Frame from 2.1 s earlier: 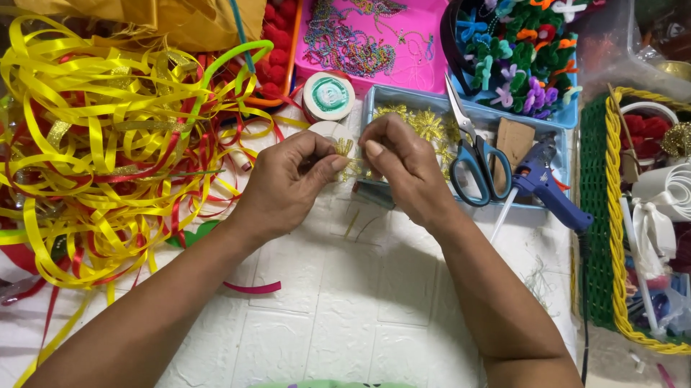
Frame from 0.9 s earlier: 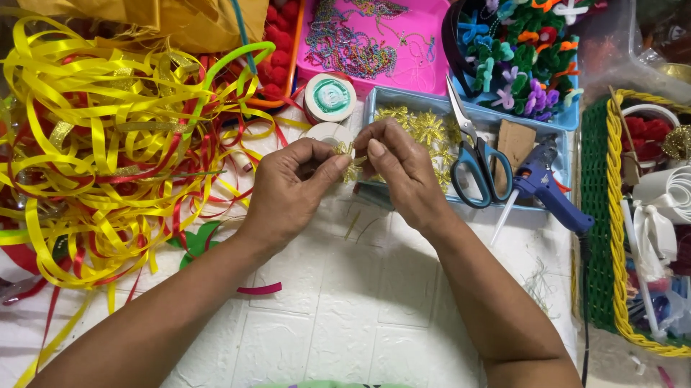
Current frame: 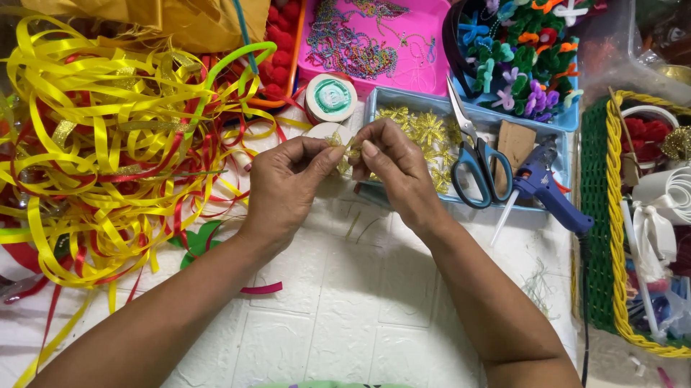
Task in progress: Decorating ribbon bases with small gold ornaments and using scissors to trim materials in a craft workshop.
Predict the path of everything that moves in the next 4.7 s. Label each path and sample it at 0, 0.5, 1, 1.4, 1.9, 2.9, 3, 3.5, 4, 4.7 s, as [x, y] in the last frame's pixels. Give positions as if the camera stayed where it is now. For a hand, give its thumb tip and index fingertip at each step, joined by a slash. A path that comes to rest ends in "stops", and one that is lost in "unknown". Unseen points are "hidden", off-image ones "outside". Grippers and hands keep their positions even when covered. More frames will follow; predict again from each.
small gold ribbon flower: [345, 154] [346, 155] [348, 159] [352, 160] [358, 162] [350, 167] [350, 165] [355, 163] stops
left hand: [340, 145]/[340, 153] [330, 141]/[341, 134] [339, 149]/[343, 145] [338, 154]/[343, 148] [348, 158]/[349, 162] [338, 154]/[346, 166] [340, 154]/[347, 162] [348, 174]/[348, 172] [335, 171]/[349, 179] [340, 184]/[344, 181]
right hand: [366, 144]/[354, 145] [356, 157]/[351, 155] [359, 154]/[351, 158] [361, 151]/[352, 156] [365, 146]/[355, 153] [357, 159]/[349, 163] [360, 154]/[354, 157] [368, 170]/[349, 178] [366, 177]/[362, 186] [361, 180]/[356, 188]

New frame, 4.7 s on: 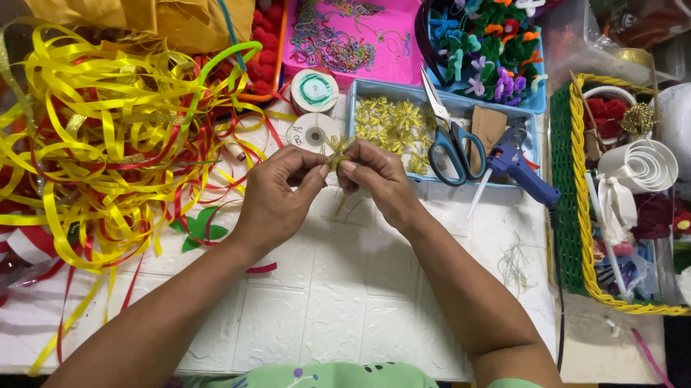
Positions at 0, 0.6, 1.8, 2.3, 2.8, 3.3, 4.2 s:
small gold ribbon flower: [338, 153] [345, 158] [347, 161] [346, 162] [348, 160] [348, 167] [350, 181]
left hand: [324, 166]/[328, 165] [330, 170]/[333, 168] [328, 164]/[332, 166] [323, 161]/[328, 162] [333, 169]/[336, 163] [333, 172]/[337, 174] [339, 191]/[341, 192]
right hand: [344, 164]/[340, 171] [346, 162]/[340, 168] [343, 169]/[337, 165] [350, 173]/[345, 174] [348, 168]/[342, 168] [351, 169]/[352, 170] [347, 184]/[342, 191]

